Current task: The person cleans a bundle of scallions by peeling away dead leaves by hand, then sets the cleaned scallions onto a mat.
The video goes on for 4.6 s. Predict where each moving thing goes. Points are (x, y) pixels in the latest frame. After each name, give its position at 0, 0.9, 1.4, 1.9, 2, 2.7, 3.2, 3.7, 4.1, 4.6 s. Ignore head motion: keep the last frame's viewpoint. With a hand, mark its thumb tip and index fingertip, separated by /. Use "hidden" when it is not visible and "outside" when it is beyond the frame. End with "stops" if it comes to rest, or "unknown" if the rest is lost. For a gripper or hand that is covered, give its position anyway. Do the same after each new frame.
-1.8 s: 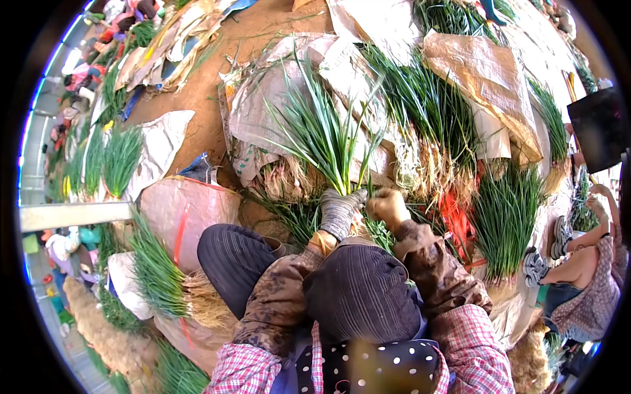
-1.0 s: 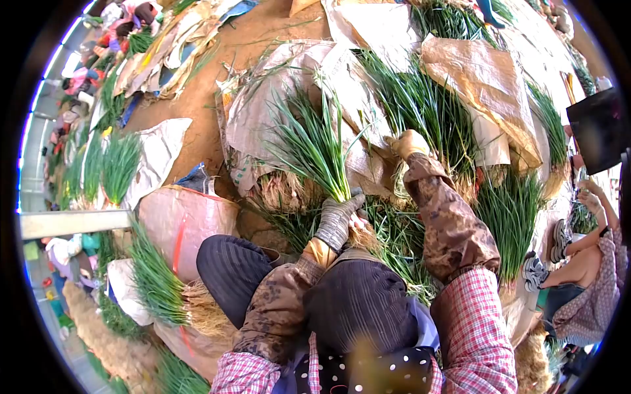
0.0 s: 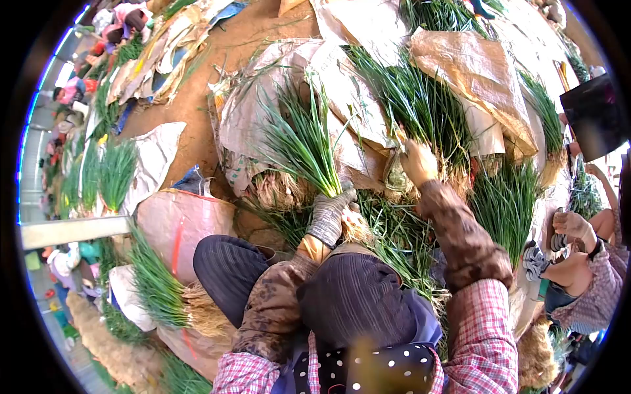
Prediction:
bundle of green scallions: (317, 163) (337, 160) (355, 163) (350, 162) (351, 163) (341, 161) (340, 159) (345, 162) (347, 162) (345, 154)
left hand: (353, 192)/(349, 185) (372, 193)/(365, 186) (384, 198)/(379, 197) (379, 198)/(372, 198) (380, 198)/(374, 193) (366, 197)/(356, 197) (367, 192)/(362, 190) (369, 197)/(364, 205) (372, 200)/(367, 198) (369, 192)/(365, 187)
right hand: (402, 150)/(405, 146) (415, 160)/(424, 151) (379, 239)/(378, 226) (378, 184)/(374, 181) (379, 185)/(374, 184) (372, 229)/(376, 229) (364, 186)/(373, 188) (371, 195)/(371, 189) (378, 181)/(369, 183) (368, 235)/(370, 234)

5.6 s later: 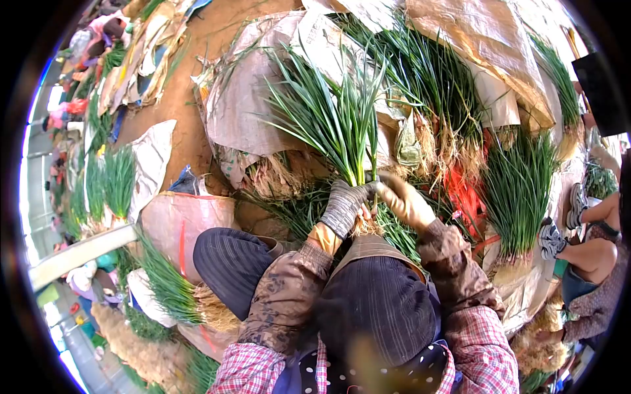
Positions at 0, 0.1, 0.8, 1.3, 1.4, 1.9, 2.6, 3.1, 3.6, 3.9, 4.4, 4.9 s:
bundle of green scallions: (345, 143) (345, 141) (335, 137) (343, 139) (344, 140) (345, 143) (327, 135) (333, 139) (349, 144) (341, 140) (338, 140) (342, 132)
left hand: (378, 184)/(372, 188) (382, 185)/(373, 188) (374, 178)/(370, 169) (383, 178)/(377, 186) (383, 181)/(378, 185) (381, 184)/(375, 185) (373, 175)/(365, 170) (375, 178)/(374, 174) (385, 188)/(375, 200) (374, 186)/(368, 186) (377, 184)/(373, 179) (382, 177)/(379, 172)
right hand: (380, 188)/(380, 176) (376, 162)/(377, 155) (430, 121)/(434, 108) (390, 145)/(387, 154) (384, 159)/(378, 162) (388, 169)/(385, 167) (393, 210)/(395, 210) (413, 141)/(416, 146) (383, 165)/(380, 161) (386, 203)/(390, 203) (415, 138)/(416, 137) (407, 109)/(411, 108)

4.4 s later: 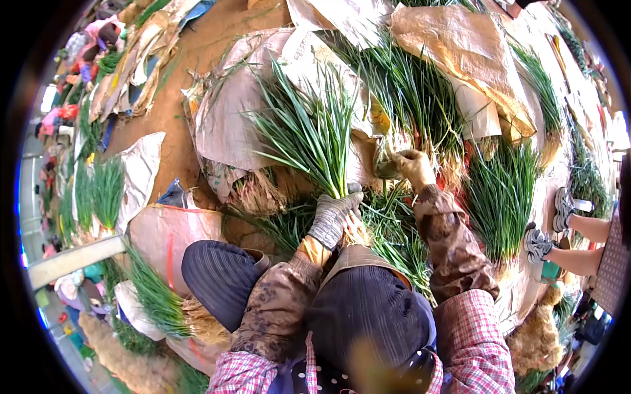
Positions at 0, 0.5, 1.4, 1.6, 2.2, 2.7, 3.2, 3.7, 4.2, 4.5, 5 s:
bundle of green scallions: (322, 156) (326, 148) (339, 156) (335, 154) (334, 157) (328, 153) (313, 152) (313, 150) (331, 158) (330, 158) (336, 159)
left hand: (360, 198)/(356, 193) (365, 190)/(362, 186) (372, 200)/(365, 208) (368, 199)/(360, 210) (362, 203)/(355, 211) (358, 197)/(353, 194) (352, 194)/(347, 184) (354, 190)/(352, 194) (366, 202)/(359, 210) (362, 203)/(355, 218) (367, 209)/(356, 217)
right hand: (397, 153)/(398, 152) (389, 124)/(393, 124) (374, 175)/(368, 177) (378, 172)/(368, 170) (361, 171)/(358, 170) (370, 203)/(375, 203) (411, 142)/(412, 132) (397, 134)/(404, 135) (372, 211)/(369, 212) (355, 191)/(362, 184) (371, 199)/(373, 195)

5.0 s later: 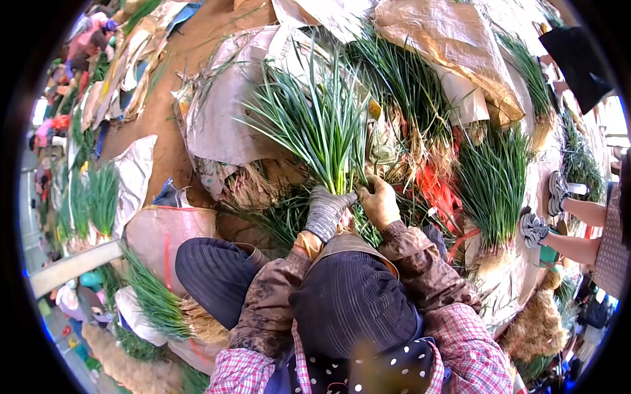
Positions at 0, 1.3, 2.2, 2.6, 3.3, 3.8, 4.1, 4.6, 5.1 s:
bundle of green scallions: (323, 148) (319, 148) (309, 146) (320, 147) (322, 149) (319, 147) (330, 148) (317, 141) (304, 141)
left hand: (357, 195)/(346, 204) (355, 184)/(353, 192) (348, 182)/(344, 175) (359, 182)/(355, 178) (357, 187)/(352, 189) (353, 184)/(348, 180) (356, 190)/(353, 196) (348, 183)/(350, 166) (342, 177)/(342, 170)
right hand: (360, 186)/(362, 182) (351, 167)/(348, 167) (408, 143)/(414, 139) (379, 187)/(377, 188) (367, 184)/(364, 185) (368, 155)/(379, 157) (355, 180)/(357, 179) (371, 202)/(372, 199) (382, 131)/(388, 133)

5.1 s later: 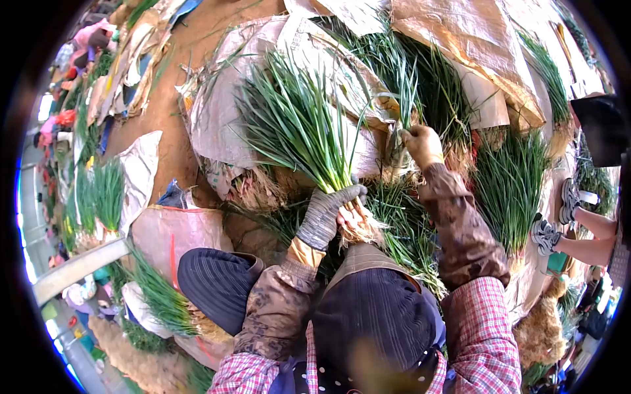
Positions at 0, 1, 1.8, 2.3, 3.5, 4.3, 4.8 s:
bundle of green scallions: (315, 148) (320, 150) (334, 153) (327, 154) (329, 155) (306, 150) (309, 147)
left hand: (357, 190)/(356, 180) (357, 191)/(362, 186) (369, 200)/(371, 198) (361, 202)/(358, 198) (355, 205)/(353, 200) (342, 189)/(345, 174) (346, 189)/(348, 177)
right hand: (399, 135)/(405, 137) (411, 141)/(422, 133) (372, 186)/(369, 179) (370, 180)/(372, 179) (359, 185)/(358, 185) (418, 136)/(423, 134) (442, 112)/(447, 114)

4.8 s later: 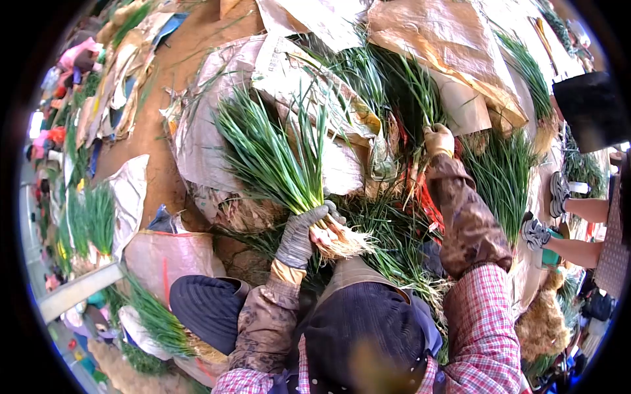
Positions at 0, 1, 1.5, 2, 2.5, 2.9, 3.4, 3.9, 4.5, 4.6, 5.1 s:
bundle of green scallions: (289, 171) (298, 179) (295, 178) (300, 175) (302, 179) (285, 177) (311, 176) (302, 176) (309, 177) stops
left hand: (326, 210)/(329, 197) (334, 221)/(339, 211) (333, 218)/(335, 208) (336, 218)/(334, 214) (334, 225)/(338, 212) (322, 213)/(327, 198) (350, 223)/(351, 207) (339, 218)/(343, 207) (343, 221)/(349, 207) (343, 221)/(349, 210) (339, 220)/(344, 198)
right hand: (421, 123)/(426, 125) (365, 226)/(362, 228) (385, 201)/(382, 208) (339, 196)/(341, 192) (366, 202)/(366, 202) (405, 238)/(410, 238) (366, 216)/(369, 216) (353, 190)/(344, 189) (350, 186)/(342, 185) (349, 192)/(341, 193) (377, 254)/(375, 249)

